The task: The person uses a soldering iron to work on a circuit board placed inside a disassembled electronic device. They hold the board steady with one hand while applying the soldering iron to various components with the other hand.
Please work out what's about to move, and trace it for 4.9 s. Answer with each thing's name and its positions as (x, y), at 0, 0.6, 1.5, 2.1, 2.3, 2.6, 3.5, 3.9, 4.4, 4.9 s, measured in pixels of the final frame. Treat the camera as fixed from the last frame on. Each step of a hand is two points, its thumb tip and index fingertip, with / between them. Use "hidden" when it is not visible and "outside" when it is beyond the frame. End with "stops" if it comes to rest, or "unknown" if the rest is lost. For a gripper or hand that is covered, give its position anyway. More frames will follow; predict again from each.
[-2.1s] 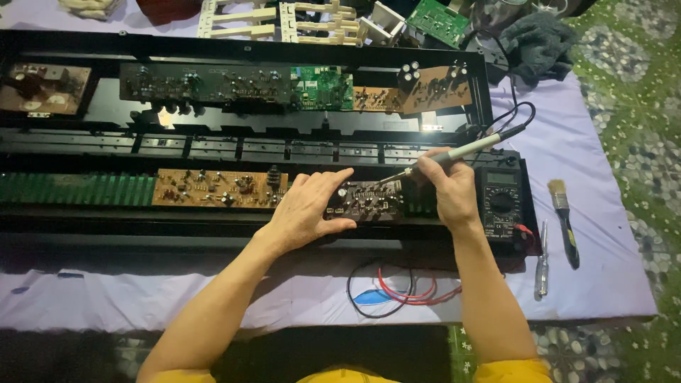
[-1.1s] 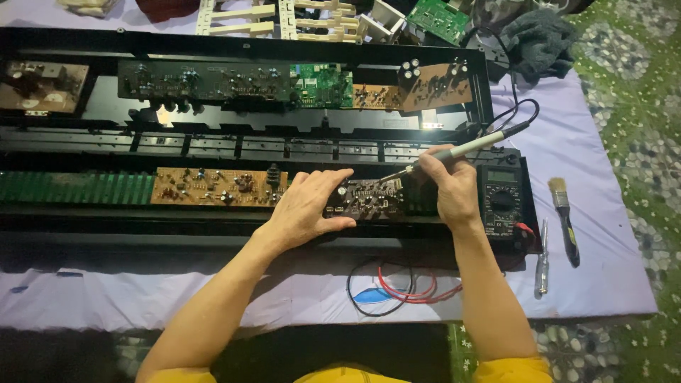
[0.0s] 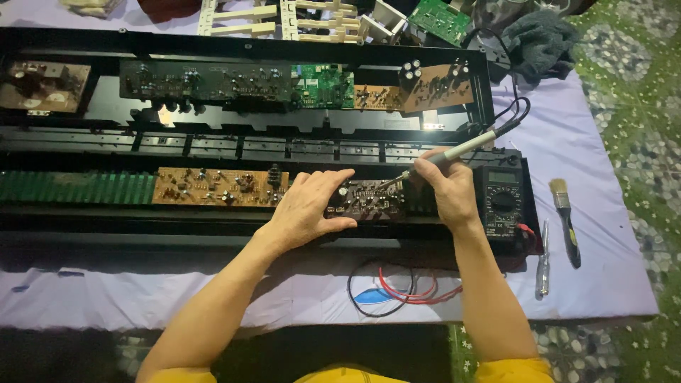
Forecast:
soldering iron with white and grey handle: (451, 153) (447, 155) (444, 163) (442, 164) (441, 165) (443, 164) stops
right hand: (411, 161)/(414, 160) (407, 163)/(410, 161) (402, 170)/(407, 163) (401, 172)/(404, 164) (400, 174)/(404, 166) (400, 175)/(404, 168) (404, 169)/(408, 164) stops

